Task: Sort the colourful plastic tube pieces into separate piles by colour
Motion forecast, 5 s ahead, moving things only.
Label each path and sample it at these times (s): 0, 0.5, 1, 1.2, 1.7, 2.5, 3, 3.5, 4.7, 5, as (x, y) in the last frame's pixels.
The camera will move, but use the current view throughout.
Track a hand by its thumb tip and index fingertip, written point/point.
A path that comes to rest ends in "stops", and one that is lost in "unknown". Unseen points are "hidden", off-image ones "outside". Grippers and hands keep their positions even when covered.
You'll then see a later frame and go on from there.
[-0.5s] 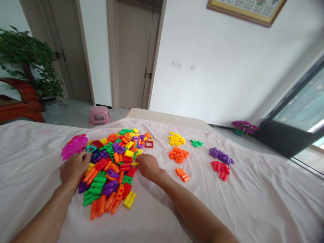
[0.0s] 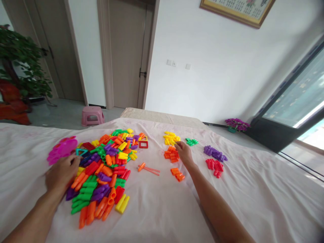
single yellow tube: (175, 143) (188, 147) (183, 143) (180, 143) (177, 143) hidden hidden hidden hidden hidden
single orange tube: (141, 167) (141, 167) (141, 167) (141, 167) (141, 167) (175, 157) (181, 171) hidden (181, 171) (181, 171)
yellow tube piece: (133, 157) (133, 157) (133, 157) (133, 157) (133, 157) (133, 157) (133, 157) (133, 157) (174, 138) (177, 139)
right hand: (176, 145)/(174, 145) (190, 149)/(190, 148) (183, 144)/(182, 144) (182, 144)/(181, 142) (149, 161)/(146, 159) (179, 155)/(178, 155) (185, 172)/(181, 170) (169, 161)/(167, 163) (175, 139)/(175, 138) (180, 141)/(179, 139)

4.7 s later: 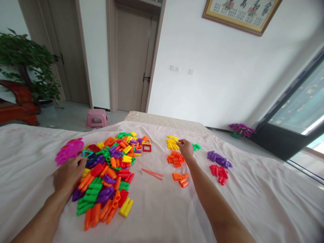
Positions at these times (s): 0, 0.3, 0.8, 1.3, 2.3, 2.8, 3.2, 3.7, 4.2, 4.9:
yellow tube piece: (137, 155) (137, 155) (137, 155) (136, 155) (177, 144) (177, 144) hidden hidden hidden hidden
yellow double tube: (127, 159) (127, 159) (127, 159) (127, 159) (127, 159) (127, 159) (128, 158) (170, 140) (179, 143) (179, 145)
right hand: (178, 143)/(178, 142) (183, 146)/(182, 143) (148, 154)/(146, 153) (139, 156)/(141, 156) (178, 146)/(177, 143) (133, 153)/(128, 149) (128, 154)/(126, 151) (171, 141)/(169, 140) (182, 145)/(182, 141) (133, 169)/(133, 167)

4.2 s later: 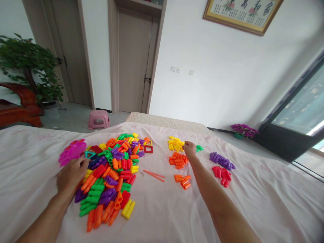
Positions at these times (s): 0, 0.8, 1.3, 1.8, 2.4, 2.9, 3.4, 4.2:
short yellow tube piece: (135, 169) (135, 168) (184, 146) (185, 144) (190, 151) (190, 151) hidden hidden
yellow double tube: (129, 209) (129, 209) (129, 209) (129, 209) (129, 209) (133, 199) (177, 146) (184, 145)
right hand: (184, 146)/(183, 142) (135, 171)/(135, 169) (185, 148)/(185, 146) (189, 146)/(186, 143) (138, 192)/(140, 186) (135, 200)/(138, 194) (181, 146)/(180, 143) (189, 150)/(186, 145)

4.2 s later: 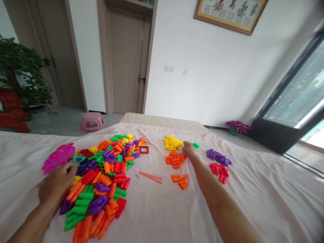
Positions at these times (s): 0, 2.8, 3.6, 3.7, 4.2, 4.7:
short red double tube: hidden (120, 180) (192, 159) (204, 162) (225, 176) (224, 184)
right hand: (186, 149)/(182, 144) (131, 180)/(129, 178) (193, 159)/(193, 159) (206, 163)/(206, 163) (223, 174)/(225, 173) (151, 185)/(149, 182)

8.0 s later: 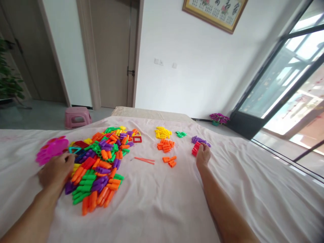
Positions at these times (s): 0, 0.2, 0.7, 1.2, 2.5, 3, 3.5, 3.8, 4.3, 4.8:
green double tube: (119, 178) (119, 178) (119, 178) (119, 178) (119, 178) (119, 178) (119, 178) (119, 178) (117, 178) (115, 185)
orange double tube: (114, 184) (114, 184) (114, 184) (114, 184) (114, 184) (114, 184) (114, 184) (114, 184) (114, 184) (123, 190)

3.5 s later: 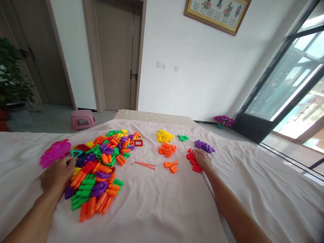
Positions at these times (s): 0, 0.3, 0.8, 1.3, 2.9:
green double tube: (118, 183) (118, 183) (116, 184) (113, 191) hidden
orange double tube: (113, 190) (113, 190) (113, 190) (121, 196) (120, 203)
right hand: (193, 150)/(194, 150) (158, 156)/(155, 154) (119, 184)/(117, 181) (121, 184)/(117, 184) unknown

